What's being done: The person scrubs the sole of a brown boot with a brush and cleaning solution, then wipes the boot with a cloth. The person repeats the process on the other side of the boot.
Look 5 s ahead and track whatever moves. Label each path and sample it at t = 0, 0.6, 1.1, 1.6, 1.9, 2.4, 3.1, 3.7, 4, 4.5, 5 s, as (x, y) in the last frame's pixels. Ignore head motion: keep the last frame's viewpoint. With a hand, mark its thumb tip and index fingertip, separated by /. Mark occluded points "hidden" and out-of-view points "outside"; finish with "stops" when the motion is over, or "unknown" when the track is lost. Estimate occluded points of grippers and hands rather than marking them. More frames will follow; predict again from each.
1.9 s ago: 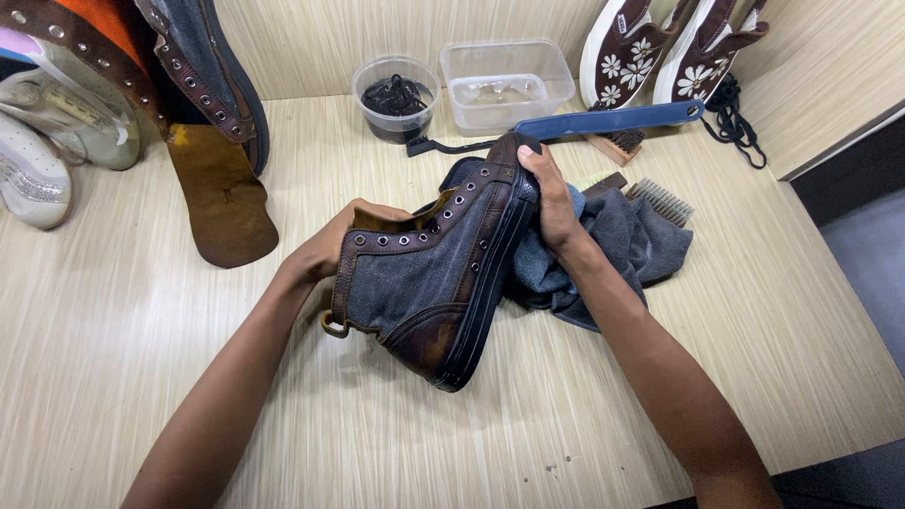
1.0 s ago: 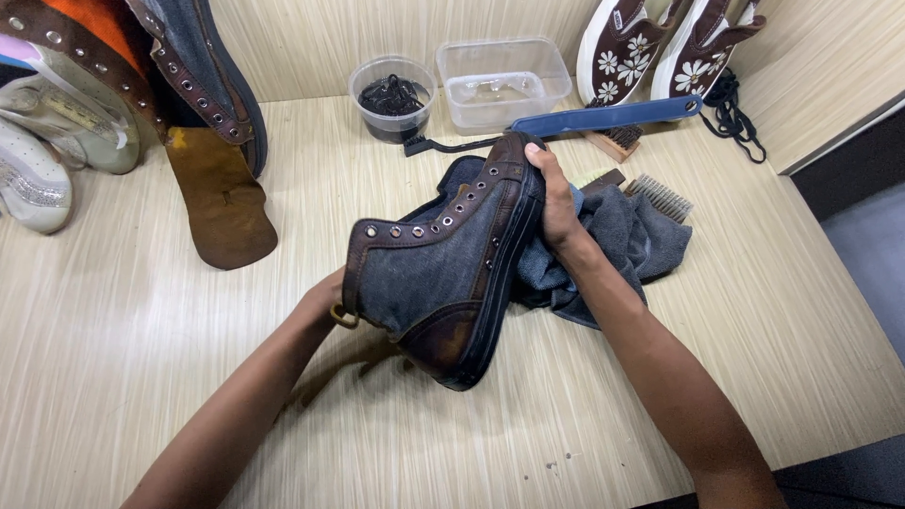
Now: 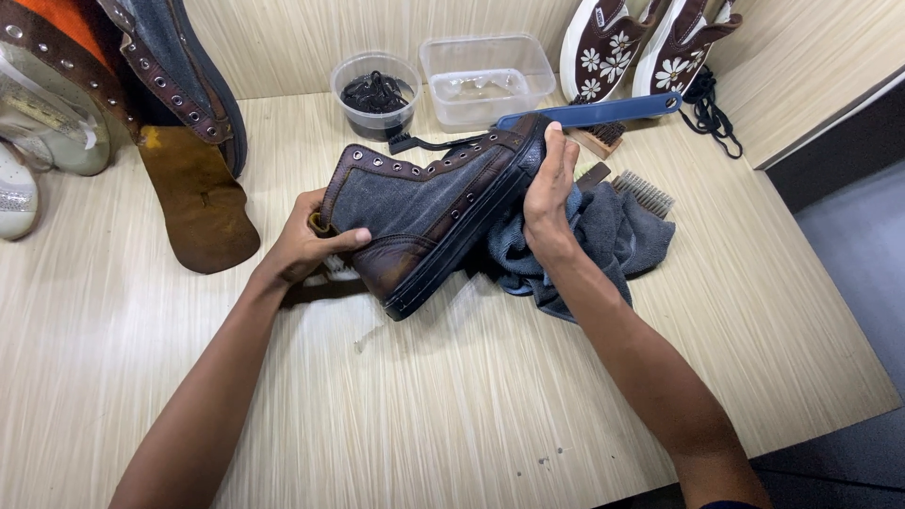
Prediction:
brown and denim high-top boot: (431, 212) (408, 202) (417, 207) (411, 202) (407, 199) (406, 192) (404, 190) (410, 194) (412, 184) (407, 185) (418, 186)
dark wooden brush with pale bristles: (593, 175) (593, 175) (593, 175) (511, 180) (499, 174) (446, 44) (444, 45) (439, 51) (432, 0) (340, 187) (270, 56)
blue and grey cloth: (587, 243) (576, 243) (516, 263) stops
left hand: (380, 237)/(368, 221) (344, 160)/(358, 189) (357, 174)/(343, 167) (372, 192)/(331, 184) (371, 198)/(330, 171) (350, 182)/(313, 166) (332, 181)/(294, 163) (411, 286)/(380, 189) (407, 258)/(402, 178) (418, 268)/(411, 185) (430, 261)/(424, 186)
right hand: (551, 118)/(545, 149) (500, 237)/(492, 195) (562, 174)/(577, 186) (529, 208)/(547, 187) (514, 191)/(547, 159) (483, 93)/(479, 38) (487, 91)/(485, 46) (472, 89)/(466, 60) (478, 41)/(474, 13) (403, 238)/(421, 207) (476, 171)/(500, 147)

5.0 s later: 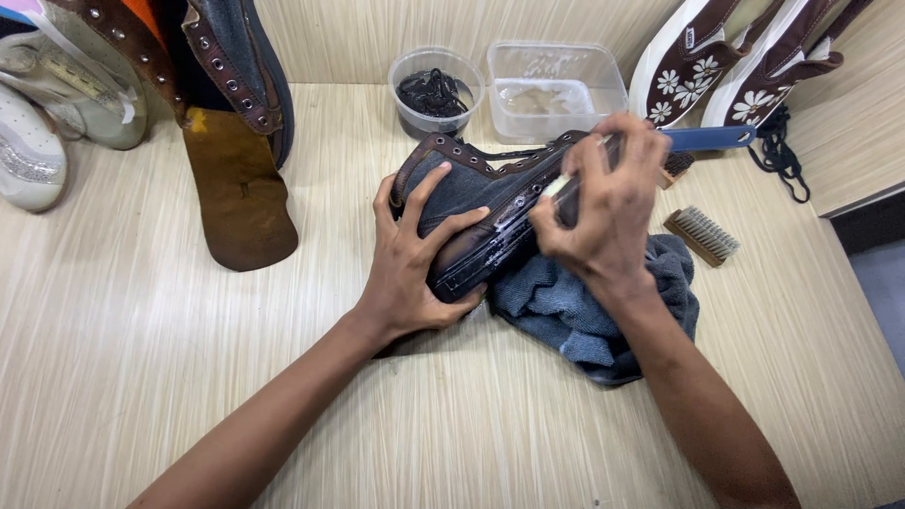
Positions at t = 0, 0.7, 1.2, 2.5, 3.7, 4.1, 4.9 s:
brown and denim high-top boot: (481, 209) (483, 209) (497, 211) (475, 217) (484, 202) (489, 205) (503, 201)
dark wooden brush with pale bristles: (573, 191) (524, 246) (617, 129) (538, 212) (507, 246) (510, 255) (449, 324)
left hand: (483, 290)/(490, 211) (493, 293)/(492, 219) (487, 289)/(494, 220) (469, 294)/(483, 223) (486, 314)/(469, 201) (467, 291)/(467, 205) (464, 281)/(466, 214)
right hand: (547, 200)/(576, 178) (498, 266)/(513, 237) (593, 120)/(606, 126) (509, 218)/(529, 199) (474, 258)/(499, 225) (463, 278)/(485, 248) (420, 350)/(427, 327)

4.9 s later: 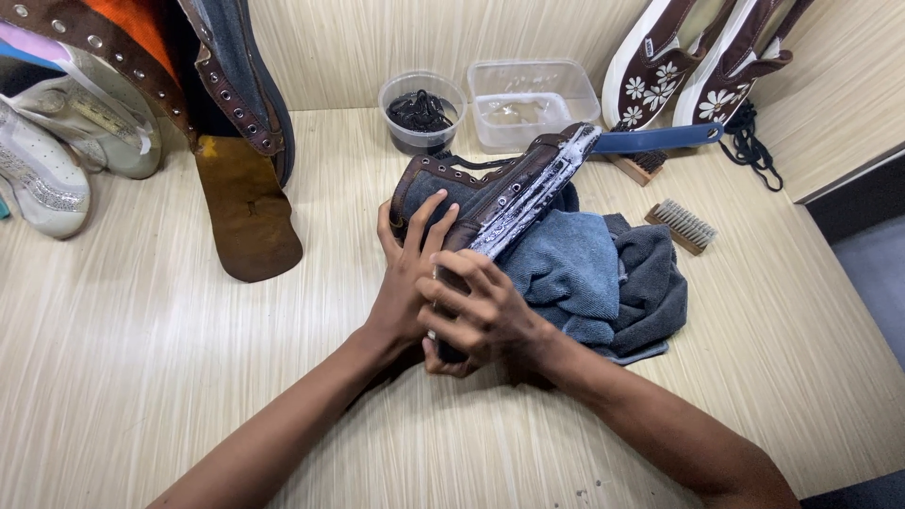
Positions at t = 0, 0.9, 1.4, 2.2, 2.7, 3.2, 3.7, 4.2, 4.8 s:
brown and denim high-top boot: (492, 201) (475, 210) (479, 214) (473, 211) (477, 222) (496, 197) (491, 181) (472, 197) (475, 220)
dark wooden brush with pale bristles: (448, 314) (513, 236) (560, 175) (512, 228) (544, 180) (446, 281) (464, 256) (491, 256) (541, 200)
left hand: (462, 278)/(459, 215) (464, 298)/(467, 208) (474, 290)/(465, 207) (492, 299)/(455, 230) (482, 297)/(483, 200) (465, 296)/(468, 211) (468, 298)/(472, 213) (469, 306)/(472, 210) (479, 303)/(468, 212)
right hand: (423, 341)/(429, 319) (485, 255)/(498, 241) (537, 187)/(555, 174) (486, 239)/(496, 226) (524, 188)/(541, 178) (409, 314)/(431, 271) (440, 254)/(469, 227) (459, 267)/(478, 237) (518, 211)/(527, 190)

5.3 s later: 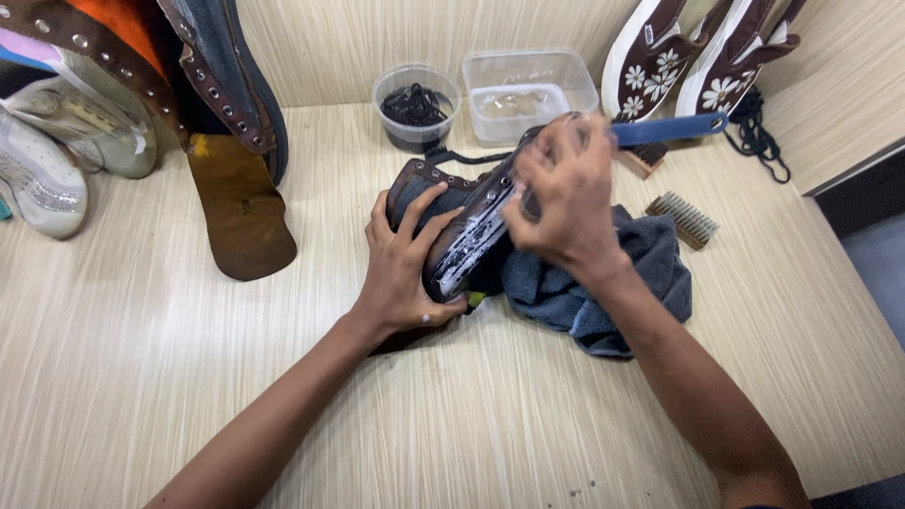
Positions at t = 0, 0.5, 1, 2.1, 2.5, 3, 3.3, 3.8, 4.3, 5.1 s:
brown and denim high-top boot: (470, 219) (473, 211) (463, 216) (465, 221) (464, 217) (460, 216) (456, 212) (458, 214) (461, 213) (483, 193)
dark wooden brush with pale bristles: (534, 195) (554, 152) (503, 225) (521, 188) (511, 194) (502, 225) (490, 240) (490, 234) (499, 207) (463, 288)
right hand: (508, 198)/(523, 175) (537, 159)/(550, 152) (477, 243)/(487, 230) (507, 193)/(524, 184) (498, 202)/(511, 193) (481, 244)/(488, 228) (464, 262)/(478, 241) (462, 246)/(486, 233) (475, 204)/(505, 201) (430, 299)/(445, 271)

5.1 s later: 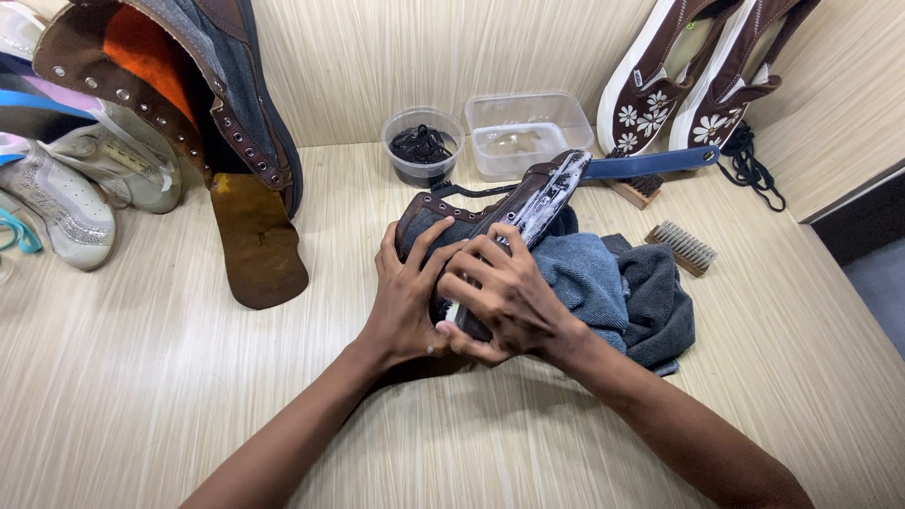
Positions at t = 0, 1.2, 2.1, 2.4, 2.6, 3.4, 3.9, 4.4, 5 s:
brown and denim high-top boot: (488, 223) (470, 246) (471, 246) (467, 246) (462, 236) (464, 229) (470, 246) (474, 245) (495, 227)
dark wooden brush with pale bristles: (470, 314) (514, 240) (516, 234) (504, 252) (490, 282) (491, 288) (507, 244) (519, 253) (459, 304)
right hand: (438, 325)/(452, 298) (500, 241)/(507, 227) (500, 238)/(508, 224) (481, 262)/(489, 246) (466, 285)/(469, 270) (465, 302)/(468, 287) (492, 240)/(501, 229) (497, 266)/(507, 257) (430, 363)/(432, 346)

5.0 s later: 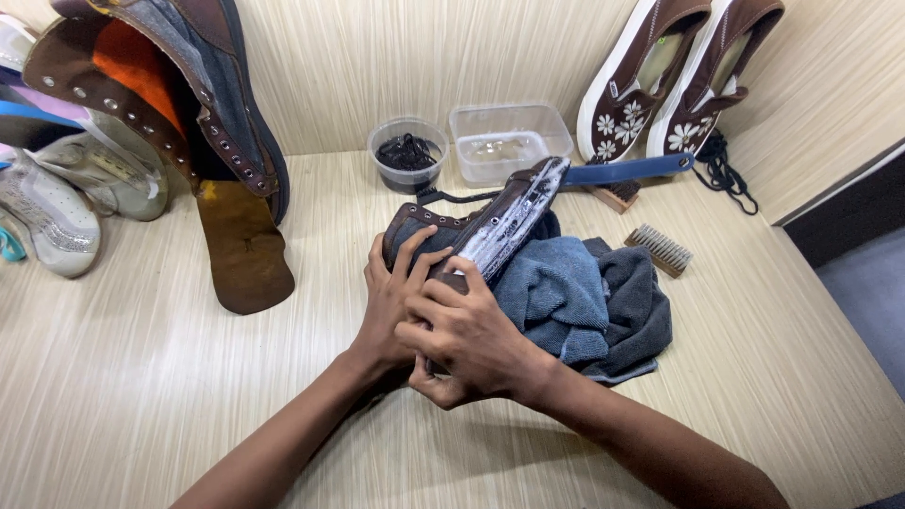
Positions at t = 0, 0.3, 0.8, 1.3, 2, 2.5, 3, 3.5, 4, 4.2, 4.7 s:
brown and denim high-top boot: (481, 229) (449, 248) (460, 247) (454, 247) (453, 249) (458, 249) (455, 243) (476, 226) (460, 245) (475, 226) (455, 245)
dark wooden brush with pale bristles: (445, 304) (482, 257) (511, 236) (490, 252) (486, 257) (512, 236) (486, 248) (448, 315) (485, 254) (459, 313) (479, 260)
left hand: (449, 324)/(446, 250) (459, 339)/(453, 251) (460, 332)/(454, 247) (460, 334)/(452, 252) (460, 337)/(452, 250) (458, 335)/(454, 248) (459, 337)/(453, 250) (447, 330)/(449, 255) (461, 340)/(453, 253) (462, 347)/(451, 252) (456, 339)/(452, 251)
right hand: (417, 362)/(420, 345) (467, 254)/(468, 245) (494, 245)/(506, 227) (474, 257)/(478, 246) (471, 263)/(473, 255) (488, 231)/(499, 238) (472, 244)/(477, 240) (422, 338)/(427, 326) (459, 261)/(476, 232) (423, 338)/(443, 300) (452, 259)/(477, 248)

